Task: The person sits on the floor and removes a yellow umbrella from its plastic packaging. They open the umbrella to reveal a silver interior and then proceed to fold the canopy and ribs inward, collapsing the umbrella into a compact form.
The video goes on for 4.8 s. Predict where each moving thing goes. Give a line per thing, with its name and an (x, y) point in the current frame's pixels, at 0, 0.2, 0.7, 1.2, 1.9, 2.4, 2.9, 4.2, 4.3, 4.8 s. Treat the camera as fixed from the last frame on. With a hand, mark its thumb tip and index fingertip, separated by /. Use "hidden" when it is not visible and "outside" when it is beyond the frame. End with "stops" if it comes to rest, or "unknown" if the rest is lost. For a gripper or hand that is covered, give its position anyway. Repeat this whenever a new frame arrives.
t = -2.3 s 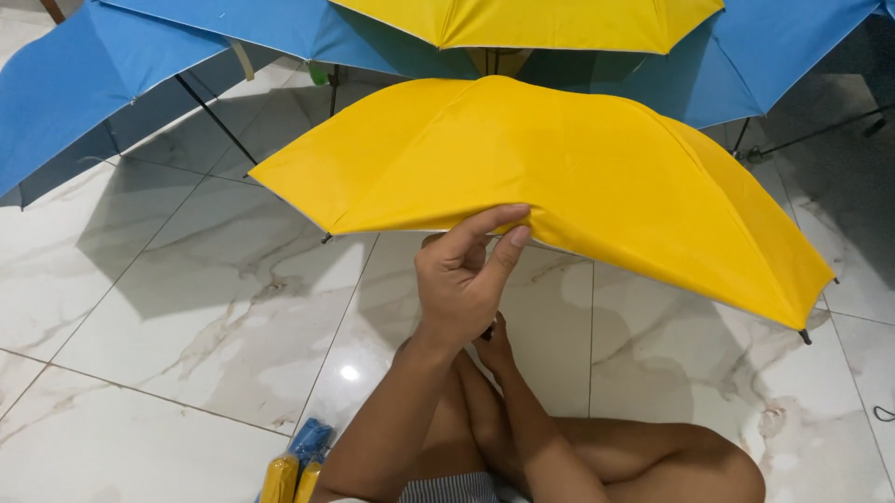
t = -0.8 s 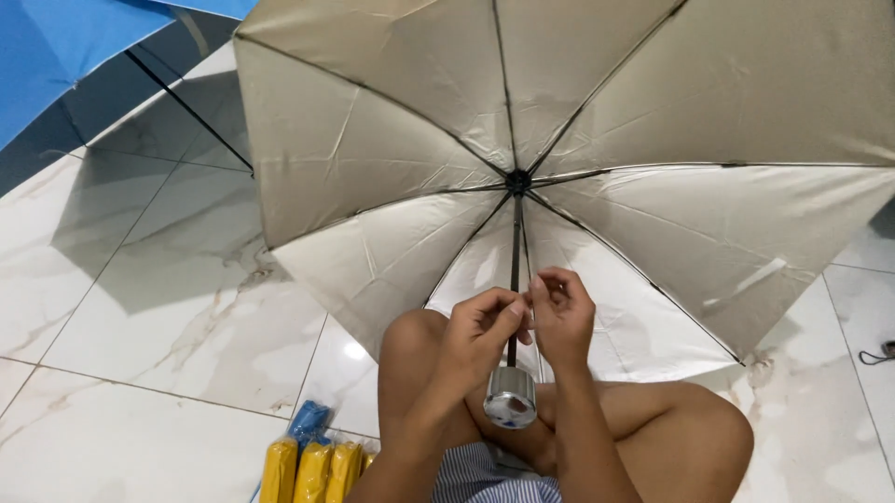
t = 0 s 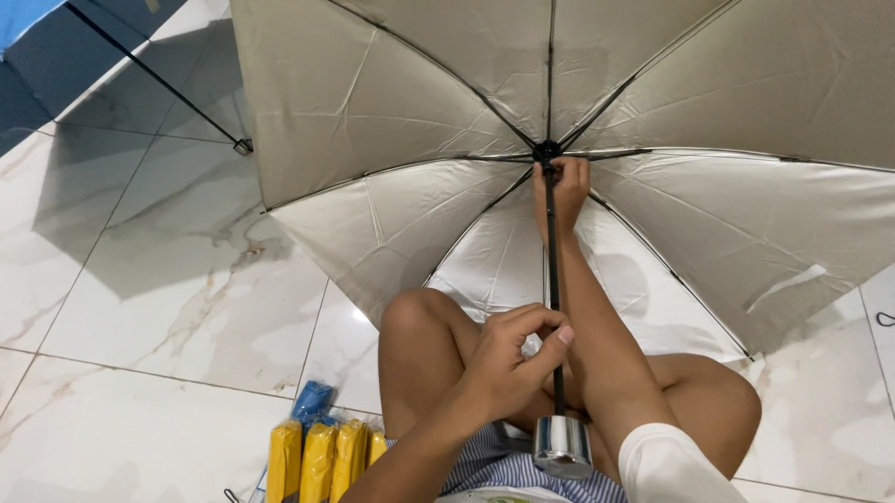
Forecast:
yellow umbrella with silver lining: (548, 151) (549, 154) (559, 155) (569, 183) (625, 215) (619, 225) (621, 247) (583, 245) stops
left hand: (567, 331)/(570, 339) (565, 330)/(567, 336) (566, 320)/(586, 305) (605, 313)/(613, 308) (651, 301)/(674, 302) (643, 239)/(668, 237) (653, 204)/(650, 218) (575, 262)/(573, 263) (568, 260)/(568, 263) (557, 279)/(557, 275)
right hand: (538, 166)/(551, 165) (539, 172)/(550, 160) (549, 179)/(557, 176) (560, 208)/(567, 201) (596, 233)/(609, 227) (602, 234)/(611, 227) (609, 230)/(615, 224) (587, 238)/(579, 232) (570, 246)/(572, 230) (602, 229)/(606, 229)

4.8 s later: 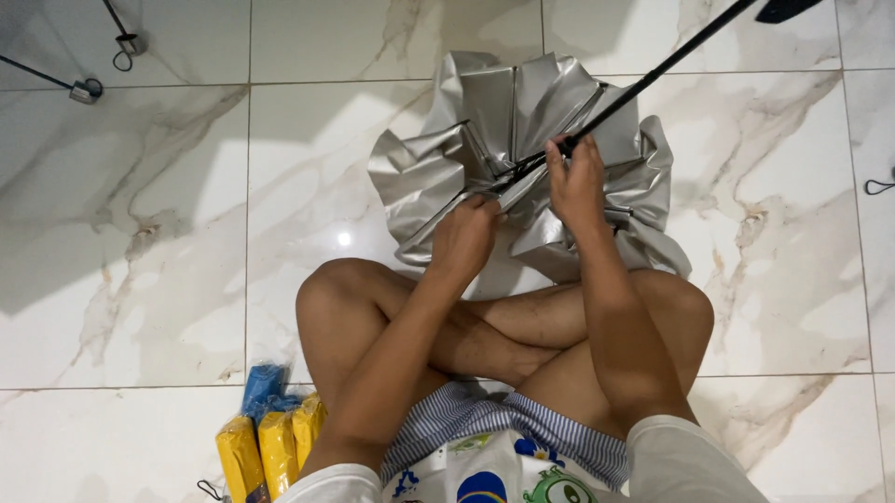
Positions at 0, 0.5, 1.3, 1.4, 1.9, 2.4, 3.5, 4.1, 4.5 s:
left hand: (500, 221)/(500, 215) (477, 200)/(468, 204) (473, 192)/(450, 158) (470, 197)/(453, 156) (507, 247)/(519, 176) (493, 236)/(500, 231) (489, 217)/(485, 222) (482, 221)/(477, 220) (472, 206)/(468, 210)
right hand: (548, 148)/(554, 146) (558, 147)/(562, 146) (533, 156)/(533, 155) (525, 162)/(528, 159) (512, 165)/(521, 156) (535, 148)/(537, 146) (542, 139)/(542, 145) (529, 142)/(532, 146) (525, 143)/(531, 146)

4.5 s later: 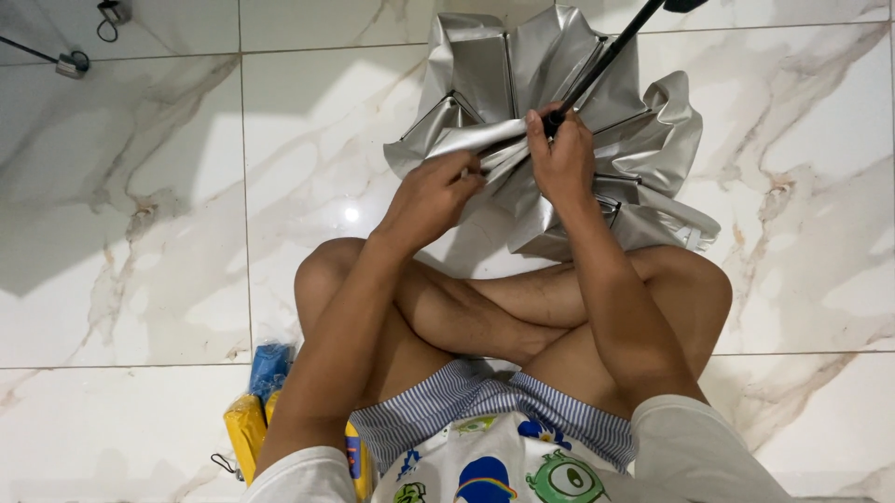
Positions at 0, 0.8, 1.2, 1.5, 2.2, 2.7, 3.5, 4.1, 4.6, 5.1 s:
left hand: (476, 181)/(472, 185) (466, 187)/(465, 186) (481, 198)/(477, 203) (493, 214)/(495, 210) (482, 189)/(482, 175) (490, 182)/(484, 179) (484, 183)/(477, 181) (471, 193)/(487, 188) (476, 179)/(462, 173) (470, 182)/(465, 189)
right hand: (534, 110)/(540, 114) (536, 111)/(541, 113) (536, 110)/(542, 115) (531, 112)/(538, 115) (541, 111)/(545, 117) (557, 105)/(555, 116) (548, 105)/(546, 122) (545, 106)/(544, 122) (541, 108)/(545, 117) (538, 108)/(542, 123)

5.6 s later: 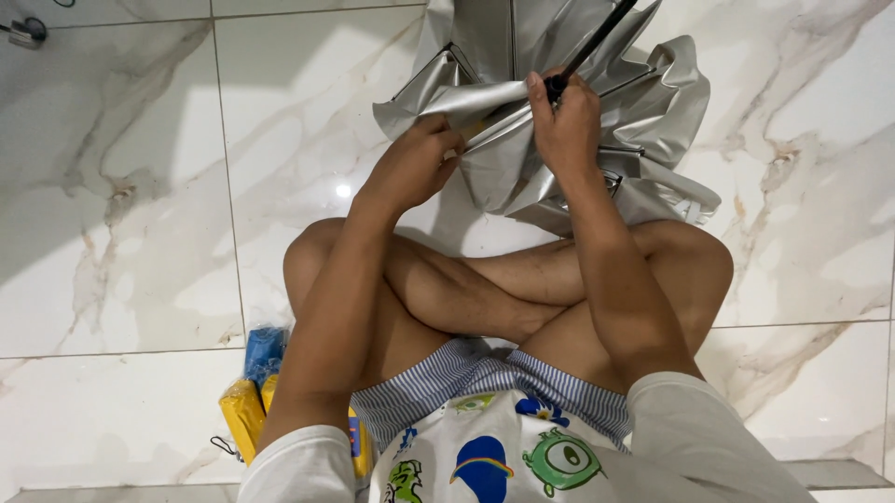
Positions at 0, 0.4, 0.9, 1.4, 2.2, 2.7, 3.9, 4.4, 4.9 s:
yellow umbrella with silver lining: (551, 101) (551, 100) (551, 103) (553, 102) (555, 106) (558, 108) (576, 106) (578, 104) (565, 104)
left hand: (448, 159)/(458, 155) (452, 160)/(456, 163) (488, 200)/(472, 198) (492, 203)/(479, 204) (487, 179)/(440, 165) (462, 168)/(457, 171) (444, 156)/(456, 143) (428, 146)/(430, 136) (450, 125)/(437, 128)
right hand: (534, 76)/(538, 94) (533, 76)/(536, 97) (534, 84)/(539, 92) (535, 79)/(545, 105) (559, 82)/(558, 100) (562, 87)/(557, 102) (587, 83)/(584, 88) (583, 81)/(579, 86) (572, 83)/(568, 88)

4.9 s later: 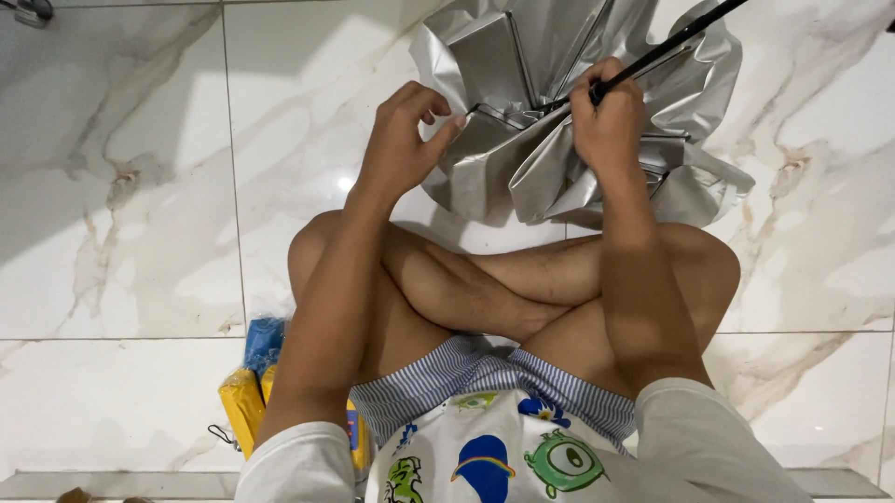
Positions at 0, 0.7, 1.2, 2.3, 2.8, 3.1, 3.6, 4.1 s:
left hand: (461, 119)/(448, 122) (500, 133)/(512, 113) (481, 173)/(525, 105) (505, 185)/(508, 162) (498, 178)/(504, 159) (500, 180)/(503, 163) (499, 197)/(494, 199) (472, 144)/(502, 124)
right hand: (584, 82)/(580, 86) (500, 108)/(517, 89) (538, 98)/(535, 96) (594, 72)/(589, 81) (594, 69)/(589, 81) (592, 68)/(588, 84) (570, 81)/(566, 90) (557, 96)/(551, 103)

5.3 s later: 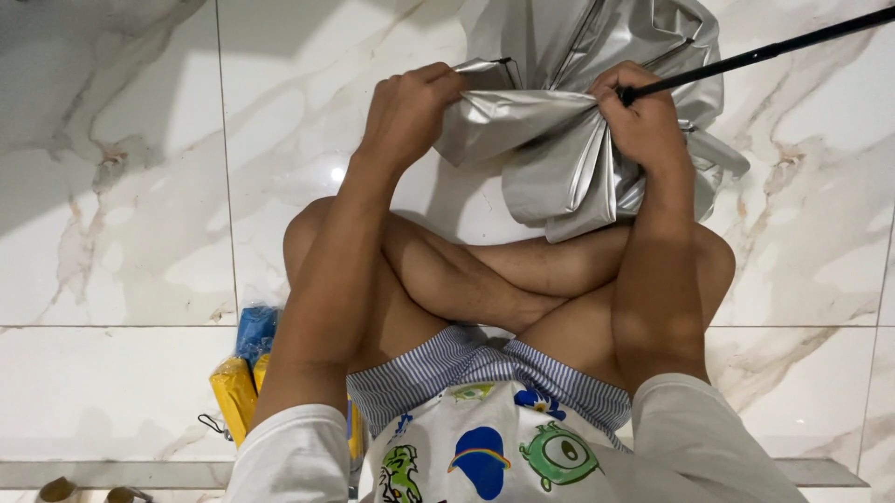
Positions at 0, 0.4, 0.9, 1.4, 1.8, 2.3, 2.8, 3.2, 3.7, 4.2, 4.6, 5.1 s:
yellow umbrella with silver lining: (594, 109) (592, 107) (588, 104) (585, 106) (576, 110) (575, 111) (590, 103) stops
left hand: (426, 102)/(453, 97) (480, 139)/(478, 118) (481, 148)/(482, 123) (500, 113)/(487, 111) (472, 114)/(483, 77) (501, 143)/(504, 148) (493, 142)/(491, 149) (496, 128)/(476, 137) (494, 123)/(482, 128) (503, 172)/(495, 165) (480, 136)/(481, 135) (460, 121)/(471, 122)
right hand: (602, 90)/(594, 100) (588, 91)/(581, 96) (585, 78)/(580, 88) (562, 79)/(569, 101) (530, 97)/(548, 112) (534, 97)/(540, 83) (580, 68)/(571, 73) (590, 65)/(581, 70) (593, 66)/(583, 71) (572, 70)/(567, 75) stops

